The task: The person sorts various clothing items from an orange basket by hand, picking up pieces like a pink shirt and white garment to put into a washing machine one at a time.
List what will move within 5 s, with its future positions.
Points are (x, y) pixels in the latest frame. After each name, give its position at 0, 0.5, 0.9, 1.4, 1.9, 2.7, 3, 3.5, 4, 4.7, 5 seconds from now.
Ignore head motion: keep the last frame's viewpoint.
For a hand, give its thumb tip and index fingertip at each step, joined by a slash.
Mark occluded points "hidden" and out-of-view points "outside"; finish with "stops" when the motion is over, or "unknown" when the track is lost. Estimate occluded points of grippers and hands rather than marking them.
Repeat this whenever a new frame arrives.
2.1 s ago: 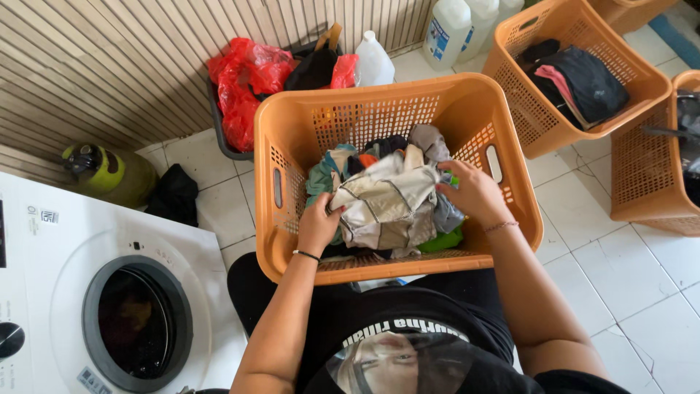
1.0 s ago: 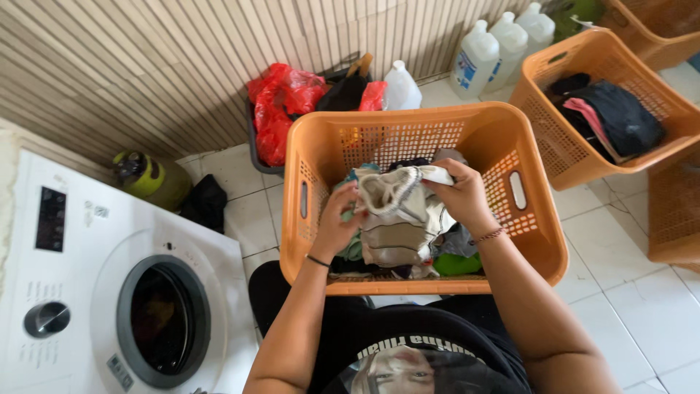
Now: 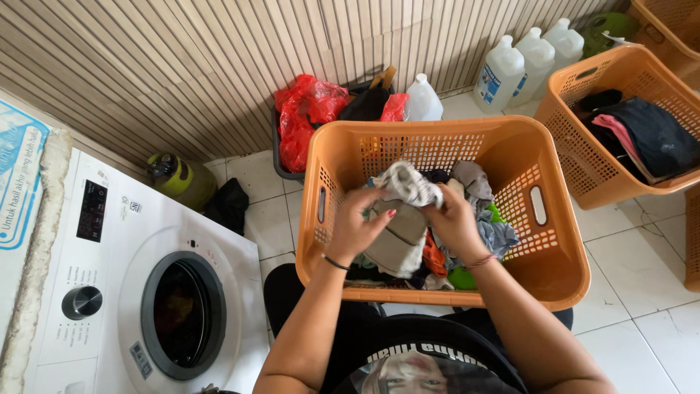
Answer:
beige and white shorts: (400, 217) (413, 217) (396, 230) (407, 251) (255, 231) hidden hidden (207, 315) stops
cream tank top with dark trim: (455, 190) (455, 190) (455, 190) (455, 190) (455, 190) (455, 190) (455, 190) (455, 190) (455, 190) (448, 198) (433, 191)
left hand: (397, 217)/(388, 189) (394, 228)/(394, 213) (402, 233)/(397, 210) (396, 243)/(384, 187) (243, 251)/(229, 252) (221, 308)/(229, 298) (260, 258)/(269, 246) (344, 191)/(343, 175) (387, 220)/(375, 189) (386, 216)/(376, 191) (376, 211)/(374, 187)
right hand: (420, 206)/(422, 188) (444, 194)/(451, 175) (409, 239)/(412, 196) (427, 219)/(420, 210) (436, 264)/(427, 257) (443, 269)/(437, 263) (451, 284)/(445, 272) (453, 284)/(437, 269) (452, 266)/(440, 249) (448, 224)/(444, 214) (460, 190)/(453, 173)

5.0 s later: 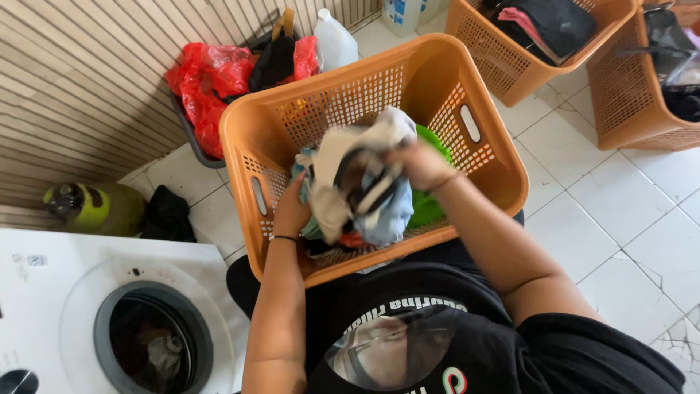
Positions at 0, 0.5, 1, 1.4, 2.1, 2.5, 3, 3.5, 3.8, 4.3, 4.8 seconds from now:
cream tank top with dark trim: (352, 173) (362, 170) (363, 169) (338, 176) (324, 193) (321, 183) (301, 194) (280, 197) (326, 122) (366, 165) (359, 164)
left hand: (312, 197)/(304, 171) (312, 193)/(300, 177) (330, 198)/(317, 176) (369, 190)/(364, 181) (256, 164)/(271, 159) (314, 192)/(280, 147) (296, 190)/(281, 161) (245, 188)/(211, 154) (194, 152)/(167, 126) (328, 176)/(330, 167) (352, 190)/(350, 188)
right hand: (385, 160)/(375, 143) (417, 137)/(419, 130) (423, 141)/(414, 139) (379, 158)/(372, 152) (376, 172)/(372, 158) (374, 143)/(364, 128) (357, 212)/(338, 165) (361, 201)/(350, 196) (488, 93)/(487, 80) (368, 216)/(361, 202) (361, 234)/(345, 214)

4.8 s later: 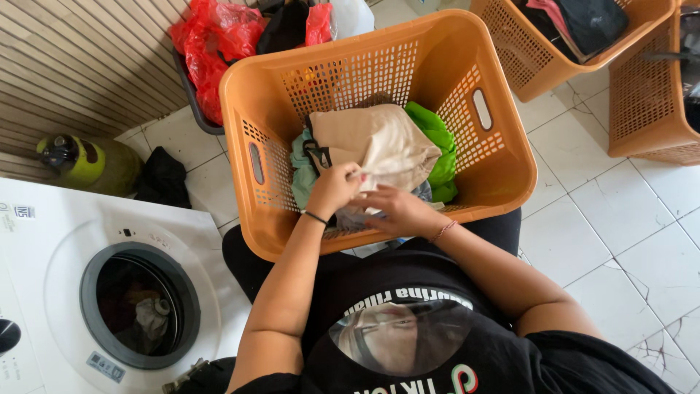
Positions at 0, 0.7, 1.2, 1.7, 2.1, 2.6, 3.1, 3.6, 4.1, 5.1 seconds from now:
cream tank top with dark trim: (374, 148) (357, 155) (352, 168) (356, 193) (352, 178) (351, 177) (363, 175) (366, 173) (363, 175) (375, 147)
left hand: (363, 175)/(360, 172) (327, 154)/(295, 127) (335, 171)/(336, 164) (351, 198)/(345, 177) (328, 164)/(334, 157) (319, 152)/(316, 144) (366, 178)/(360, 167) (333, 157)/(330, 157) (372, 177)/(367, 165) (308, 155)/(308, 157)
right hand: (368, 220)/(354, 198) (386, 141)/(380, 133) (363, 188)/(361, 159) (388, 156)/(377, 154) (394, 151)/(399, 133) (384, 156)/(375, 149) (396, 149)/(382, 147) (407, 131)/(396, 131) (390, 154)/(376, 147) (435, 110)/(432, 105)

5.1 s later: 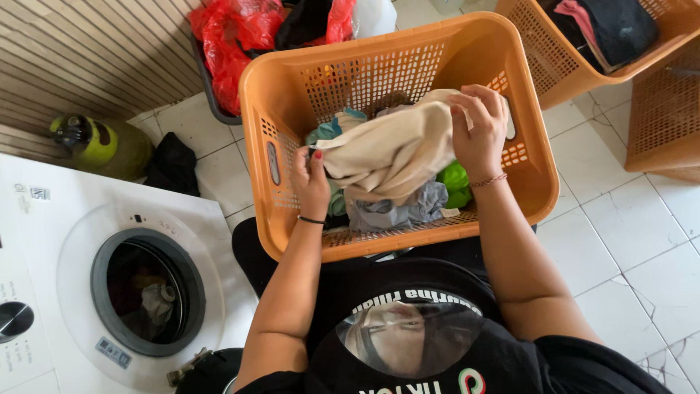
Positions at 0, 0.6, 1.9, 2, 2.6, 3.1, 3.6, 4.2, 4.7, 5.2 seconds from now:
cream tank top with dark trim: (388, 148) (377, 151) (372, 138) (379, 138) (372, 158) (378, 157) (377, 159) (371, 178) (401, 152) (401, 150)
left hand: (318, 153)/(318, 154) (357, 181)/(355, 159) (268, 147)/(275, 150) (267, 148)/(274, 147) (289, 154)/(292, 128) (291, 164)/(313, 127) (312, 166)/(315, 126) (311, 177)/(309, 166) (332, 175)/(324, 171) (358, 184)/(363, 171)
right hand: (454, 114)/(452, 109) (378, 168)/(375, 166) (476, 115)/(471, 105) (504, 103)/(504, 91) (414, 166)/(423, 177) (352, 188)/(357, 174) (412, 142)/(409, 138) (419, 162)/(416, 158) (386, 195)/(372, 183) (421, 166)/(423, 161)

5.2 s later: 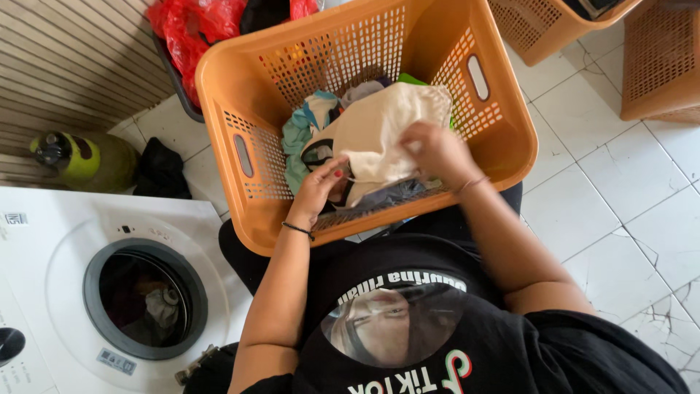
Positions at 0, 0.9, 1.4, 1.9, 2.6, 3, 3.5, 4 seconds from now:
cream tank top with dark trim: (381, 137) (374, 130) (374, 120) (365, 154) (334, 165) (317, 142) (341, 173) (411, 172)
left hand: (341, 176)/(345, 162) (295, 160)/(294, 153) (259, 122)/(252, 108) (338, 193)/(342, 192) (218, 191)/(223, 191) (165, 188)/(170, 190) (269, 176)/(273, 174) (363, 217)/(347, 144)
right hand: (401, 153)/(403, 147) (502, 93)/(489, 87) (529, 63)/(543, 63) (349, 210)/(344, 205) (415, 158)/(418, 156) (459, 109)/(442, 92) (401, 178)/(397, 143) (447, 171)/(442, 144)

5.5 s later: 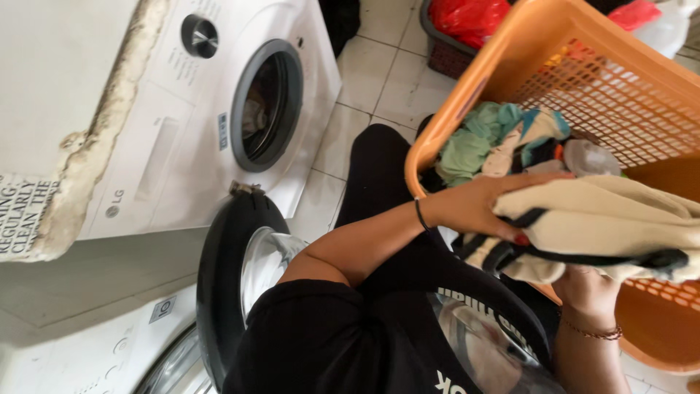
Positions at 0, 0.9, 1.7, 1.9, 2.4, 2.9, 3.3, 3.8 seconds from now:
cream tank top with dark trim: (596, 224) (321, 132) (281, 112) (268, 106) stops
light mauve-grey garment: (588, 160) (588, 160) (588, 160) (588, 160) (588, 160) (599, 178) (618, 180) (654, 190)
left hand: (526, 245)/(561, 176) (314, 134)/(303, 133) (360, 83)/(366, 74) (392, 64)/(402, 50) (561, 121)/(573, 92) (520, 152)/(529, 129) (531, 165)/(546, 140) (547, 182)/(583, 131)
right hand: (571, 246)/(578, 222) (471, 219)/(464, 206) (475, 253)/(469, 219) (485, 271)/(480, 241) (473, 250)/(458, 228) (559, 209)/(570, 222) (603, 200)/(594, 204) (655, 194)/(632, 197)

